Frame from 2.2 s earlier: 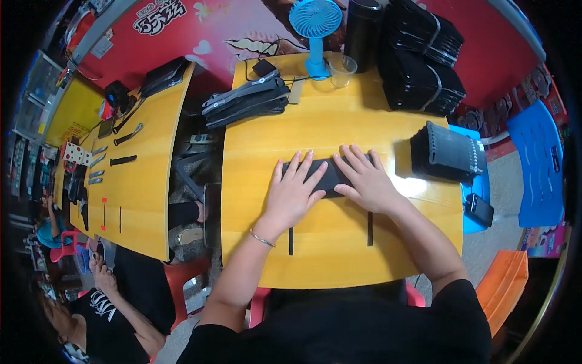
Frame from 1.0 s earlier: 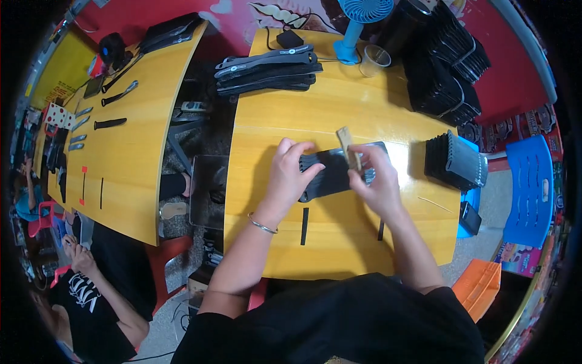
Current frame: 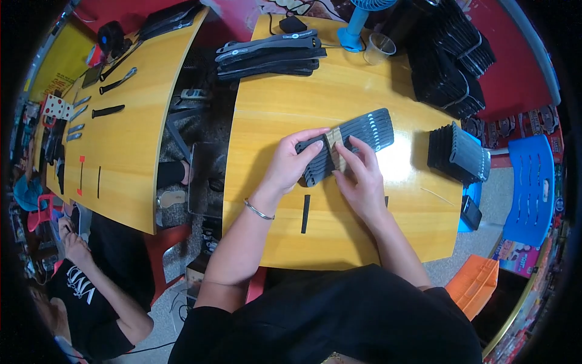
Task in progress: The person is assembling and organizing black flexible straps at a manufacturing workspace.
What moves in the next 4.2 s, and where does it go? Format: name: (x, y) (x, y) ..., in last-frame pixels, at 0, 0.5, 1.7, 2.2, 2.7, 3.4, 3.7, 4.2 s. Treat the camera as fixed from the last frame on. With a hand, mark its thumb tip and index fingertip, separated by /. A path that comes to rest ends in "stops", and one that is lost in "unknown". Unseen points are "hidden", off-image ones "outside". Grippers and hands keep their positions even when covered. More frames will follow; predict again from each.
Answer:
flat sheet of joined black straps: (346, 146) (343, 146) (342, 147) (341, 147) (354, 142) (357, 148) (358, 149) hidden
small tan wooden block: (336, 150) (334, 150) (330, 152) (330, 152) (319, 153) (304, 160) stops
left hand: (324, 141)/(331, 129) (322, 140)/(329, 128) (313, 139)/(316, 123) (312, 141)/(312, 123) (300, 134)/(296, 125) (312, 182)/(305, 150) (317, 180)/(306, 153) (317, 177)/(306, 154)
right hand: (342, 171)/(342, 142) (340, 171)/(338, 142) (344, 167)/(334, 143) stops

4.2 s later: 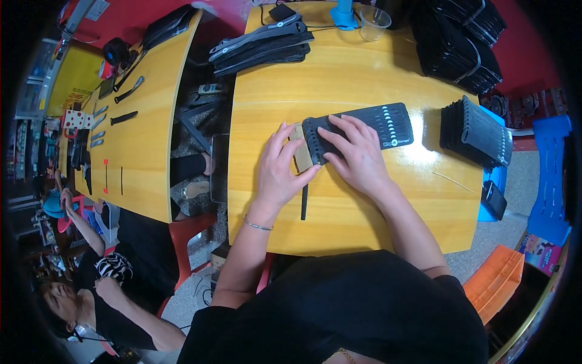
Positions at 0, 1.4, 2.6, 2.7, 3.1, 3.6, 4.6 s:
flat sheet of joined black straps: hidden (356, 132) (345, 145) (338, 123) (353, 148) (345, 144) (346, 143)
small tan wooden block: (301, 148) (292, 130) (265, 132) (258, 127) (333, 140) (374, 139) (349, 138)
left hand: (317, 164)/(304, 141) (298, 139)/(287, 127) (273, 151)/(254, 124) (271, 148)/(251, 124) (328, 156)/(323, 134) (342, 160)/(338, 142) (342, 163)/(336, 141)

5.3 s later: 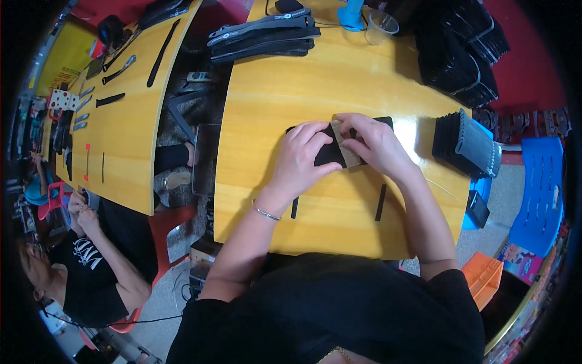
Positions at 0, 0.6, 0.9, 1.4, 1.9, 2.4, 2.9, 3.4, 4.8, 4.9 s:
small tan wooden block: (346, 144) (345, 145) (342, 143) (338, 143) (338, 142) (336, 143) (332, 142) (324, 141) (330, 144) (337, 139)
left hand: (339, 164)/(331, 139) (343, 171)/(332, 141) (341, 171)/(330, 140) (340, 170)/(330, 141) (341, 169)/(331, 141) (341, 169)/(330, 143) (338, 166)/(328, 142) (338, 163)/(332, 143) (303, 152)/(285, 118) (302, 151)/(288, 123)
right hand: (351, 142)/(345, 119) (350, 142)/(339, 118) (348, 142)/(340, 118) (346, 141)/(339, 120) (345, 140)/(338, 120) (344, 142)/(338, 122) (340, 143)/(335, 123) (336, 142)/(332, 121) (340, 145)/(341, 122) (345, 136)/(348, 115)

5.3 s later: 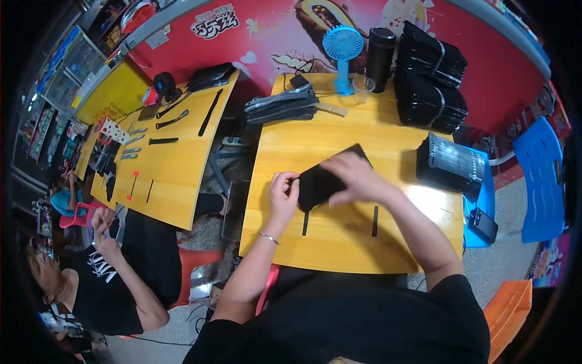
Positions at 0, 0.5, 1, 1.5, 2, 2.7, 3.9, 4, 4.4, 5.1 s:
flat sheet of joined black straps: (331, 177) (351, 170) (376, 226) (396, 215) (453, 162) (455, 153) (450, 155) stops
left hand: (298, 179)/(297, 175) (300, 171)/(312, 167) (340, 216)/(348, 208) (371, 208)/(377, 196) (411, 142)/(422, 132) (430, 138)/(430, 132) (427, 139)/(425, 135) (427, 139)/(425, 135) (426, 139)/(424, 135) (422, 142)/(420, 139)
right hand: (335, 192)/(330, 157) (375, 173)/(373, 163) (430, 243)/(422, 228) (448, 229)/(444, 224) (493, 194)/(496, 182) (487, 174)/(487, 167) (481, 173)/(484, 165) (481, 173)/(483, 165) (481, 175)/(485, 166) (478, 177)/(481, 168)

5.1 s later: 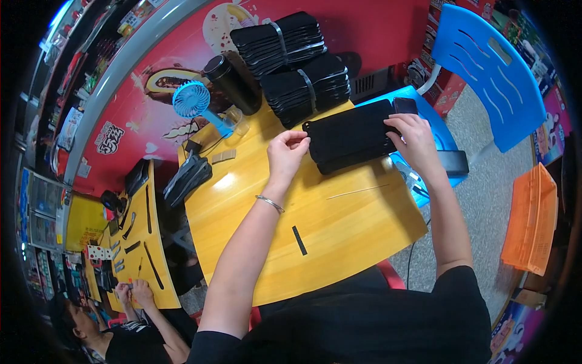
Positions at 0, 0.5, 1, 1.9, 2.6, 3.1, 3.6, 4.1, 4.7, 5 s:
bundle of loose black straps: (187, 181) (187, 181) (187, 181) (187, 181) (187, 181) (189, 179) (194, 195) (206, 239) (216, 253) (222, 254)
left hand: (310, 137)/(308, 134) (316, 138)/(310, 131) outside unknown
right hand: (394, 131)/(393, 119) (396, 131)/(394, 119) (407, 133)/(404, 123) (292, 210)/(281, 209) (264, 204)/(256, 200) (198, 165)/(188, 150) (217, 192)/(207, 164) (210, 254)/(190, 216) (215, 275)/(191, 243) (213, 283)/(186, 250)

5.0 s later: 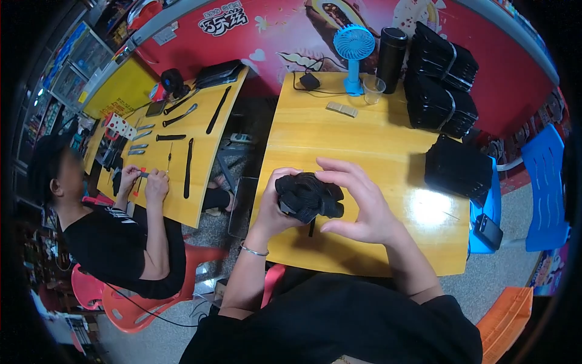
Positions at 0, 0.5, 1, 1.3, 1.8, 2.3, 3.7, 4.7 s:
bundle of loose black straps: (307, 197) (307, 187) (302, 187) (276, 181) (274, 176) (288, 173) (250, 167) (286, 134)
single black strap: hidden hidden hidden hidden (306, 173) (314, 182) (384, 164) (360, 154)
left hand: (315, 212)/(300, 173) (327, 221)/(310, 174) (317, 210)/(311, 172) (280, 185)/(293, 158) (282, 175)/(284, 159) (291, 179)/(307, 157) (266, 185)/(258, 149) (296, 151)/(285, 125)
right hand: (324, 226)/(319, 173) (322, 219)/(329, 155) (324, 194)/(326, 165) (322, 214)/(321, 185) (333, 201)/(331, 179) (328, 204)/(327, 179) (410, 195)/(415, 184) (381, 175)/(384, 165)

